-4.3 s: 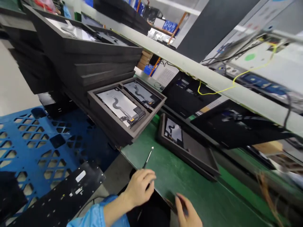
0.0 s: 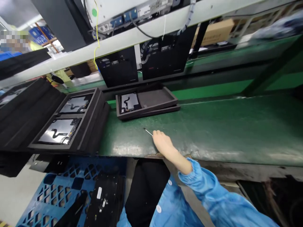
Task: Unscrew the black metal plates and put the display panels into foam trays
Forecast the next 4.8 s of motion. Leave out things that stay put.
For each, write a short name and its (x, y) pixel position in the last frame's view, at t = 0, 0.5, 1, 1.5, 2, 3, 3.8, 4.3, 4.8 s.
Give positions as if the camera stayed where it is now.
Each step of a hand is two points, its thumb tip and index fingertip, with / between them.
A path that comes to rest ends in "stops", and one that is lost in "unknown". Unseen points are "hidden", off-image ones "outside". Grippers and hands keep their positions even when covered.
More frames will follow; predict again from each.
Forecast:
small metal hand tool: (149, 132) (218, 148) (215, 184) (202, 149) (195, 156) (183, 169) (183, 168) (190, 169) (183, 160)
black metal plate with white labels: hidden (165, 150) (165, 137) (162, 142) (159, 136) (159, 140) (161, 141) (158, 141) (160, 137)
right hand: (156, 136)/(155, 136) (218, 154)/(218, 157) (213, 178)/(213, 182) (193, 151)/(196, 147) unknown

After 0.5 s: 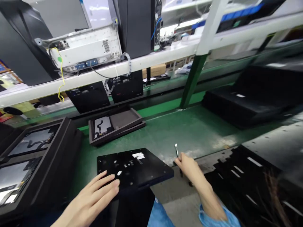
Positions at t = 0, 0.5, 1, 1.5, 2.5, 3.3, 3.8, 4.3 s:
small metal hand tool: (178, 153) (181, 188) (165, 158) (163, 167) (158, 183) (158, 182) (163, 181) (156, 174)
black metal plate with white labels: (133, 169) (134, 155) (136, 161) (134, 154) (135, 159) (136, 159) (133, 161) (133, 156)
left hand: (96, 205)/(115, 194) (110, 169)/(113, 160) (116, 180)/(121, 173) (137, 142)/(134, 137) (142, 146)/(139, 142) (143, 147)/(139, 142) (149, 170)/(143, 151) (136, 164)/(140, 157)
right hand: (179, 159)/(180, 161) (178, 183)/(180, 187) (159, 162)/(162, 157) unknown

